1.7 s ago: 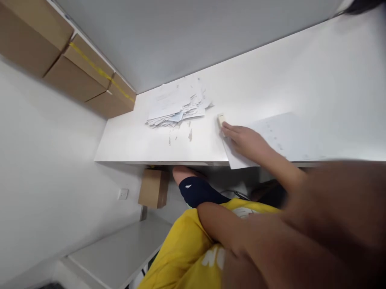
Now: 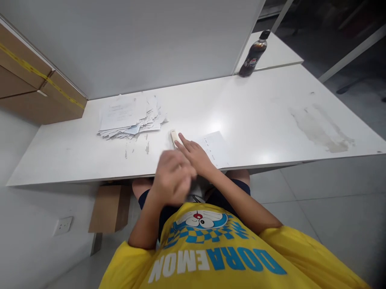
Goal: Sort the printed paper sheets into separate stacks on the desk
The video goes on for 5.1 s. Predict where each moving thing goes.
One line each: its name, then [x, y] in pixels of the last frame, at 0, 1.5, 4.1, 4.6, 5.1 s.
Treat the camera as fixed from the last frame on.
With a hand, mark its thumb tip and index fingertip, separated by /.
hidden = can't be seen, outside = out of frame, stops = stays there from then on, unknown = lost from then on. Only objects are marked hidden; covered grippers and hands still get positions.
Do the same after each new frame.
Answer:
white printed paper set: [209, 152] [252, 107] stops
printed paper set with text lines: hidden hidden [246, 155] [231, 151] [230, 140]
right hand: [183, 156]/[174, 142] [242, 132]/[238, 123] [280, 144]/[276, 140] [267, 143]/[260, 135] [262, 132]/[260, 129]

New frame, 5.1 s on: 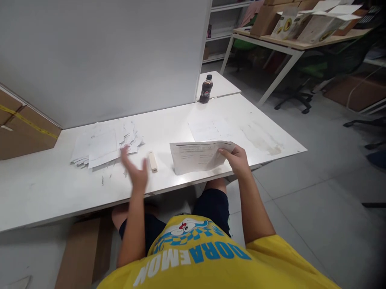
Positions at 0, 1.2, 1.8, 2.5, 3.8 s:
printed paper set with text lines: [200, 157] [180, 180] [181, 181] [182, 175] [211, 132]
right hand: [219, 149]/[218, 146] [196, 172]/[192, 167] stops

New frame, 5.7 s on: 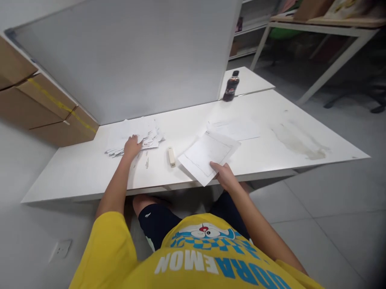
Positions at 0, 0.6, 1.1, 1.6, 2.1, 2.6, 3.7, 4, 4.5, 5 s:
creased paper set with oval stamp: hidden [205, 157] [210, 154] [219, 158] [216, 157] [211, 156] [211, 163] [209, 159] [212, 156] [206, 176]
right hand: [210, 162]/[211, 156] [220, 168]/[207, 161] [219, 169]/[218, 157] [234, 169]/[226, 161] [238, 167]/[235, 170] [236, 161]/[238, 151] [240, 160]/[237, 157] [234, 156]/[232, 155] [235, 156]/[237, 153] [230, 180]/[229, 169]

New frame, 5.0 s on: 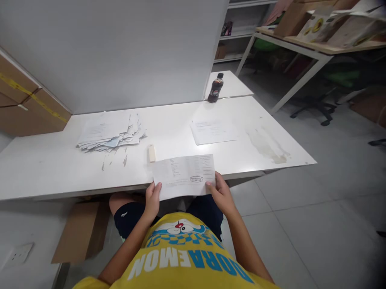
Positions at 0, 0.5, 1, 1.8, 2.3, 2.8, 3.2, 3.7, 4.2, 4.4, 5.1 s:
creased paper set with oval stamp: [184, 177] [178, 177] [177, 170] [181, 187] [231, 115] [210, 131] stops
printed paper set with oval stamp: hidden hidden hidden hidden hidden hidden hidden [131, 144] [175, 172] [181, 175] [181, 161]
left hand: [163, 180]/[164, 180] [158, 185]/[161, 189] [159, 183]/[159, 188] [161, 190]/[164, 191] [130, 137]/[120, 128] [125, 136]/[123, 131] [129, 143]/[126, 135] [140, 154]/[143, 144] [137, 158]/[138, 148] [117, 145]/[116, 138] [198, 185]/[200, 175]
right hand: [206, 181]/[206, 170] [198, 178]/[202, 166] [157, 168]/[151, 166] [176, 200]/[163, 184] [219, 135]/[214, 129] [206, 152]/[207, 146] [205, 172]/[203, 166] [196, 171]/[194, 166] [188, 172]/[189, 165] [194, 172]/[193, 166] [201, 163]/[194, 162]

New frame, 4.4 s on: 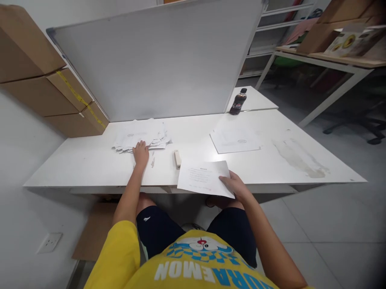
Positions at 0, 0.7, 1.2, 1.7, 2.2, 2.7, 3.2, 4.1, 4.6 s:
printed paper set with oval stamp: [205, 178] [207, 165] [222, 161] [217, 168] [201, 180] [201, 179] [204, 176] [222, 167] [235, 143]
left hand: [147, 146]/[146, 141] [224, 189]/[226, 180] [202, 161]/[194, 152] [194, 170]/[192, 166] [176, 168]/[176, 159] [180, 172]/[181, 160] [181, 172]/[182, 161] [176, 172]/[181, 164] [171, 168]/[178, 164]
right hand: [220, 176]/[218, 171] [228, 167]/[220, 167] [241, 167]/[239, 165] [233, 173]/[231, 173] [219, 181]/[216, 177] [218, 177]/[215, 172] [223, 177]/[220, 170] [242, 172]/[240, 166] [255, 143]/[258, 138]

